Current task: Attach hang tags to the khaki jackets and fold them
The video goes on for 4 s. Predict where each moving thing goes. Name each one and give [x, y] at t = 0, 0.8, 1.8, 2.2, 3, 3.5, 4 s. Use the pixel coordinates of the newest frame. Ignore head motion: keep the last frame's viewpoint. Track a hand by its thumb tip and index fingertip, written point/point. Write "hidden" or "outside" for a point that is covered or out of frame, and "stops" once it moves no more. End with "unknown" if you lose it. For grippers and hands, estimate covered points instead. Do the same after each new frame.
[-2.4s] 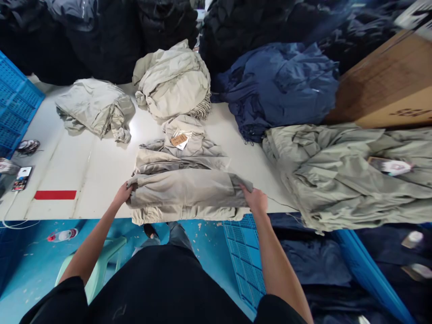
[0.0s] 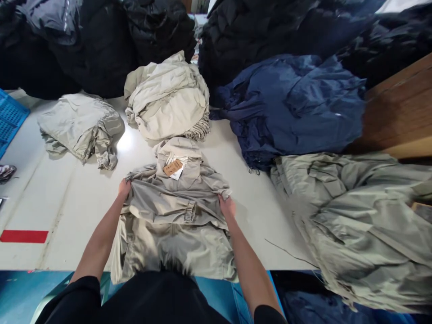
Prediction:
left hand: [131, 180]/[131, 179] [160, 209]/[163, 197] [145, 202]/[146, 191] [134, 217]/[134, 206] [63, 266]/[65, 252] [41, 258]/[41, 245] [42, 232]/[42, 225]
right hand: [218, 194]/[223, 196] [195, 204]/[192, 202] [194, 214]/[195, 202] [181, 219]/[180, 207] [89, 251]/[90, 237] [63, 245]/[65, 233] [66, 226]/[68, 215]

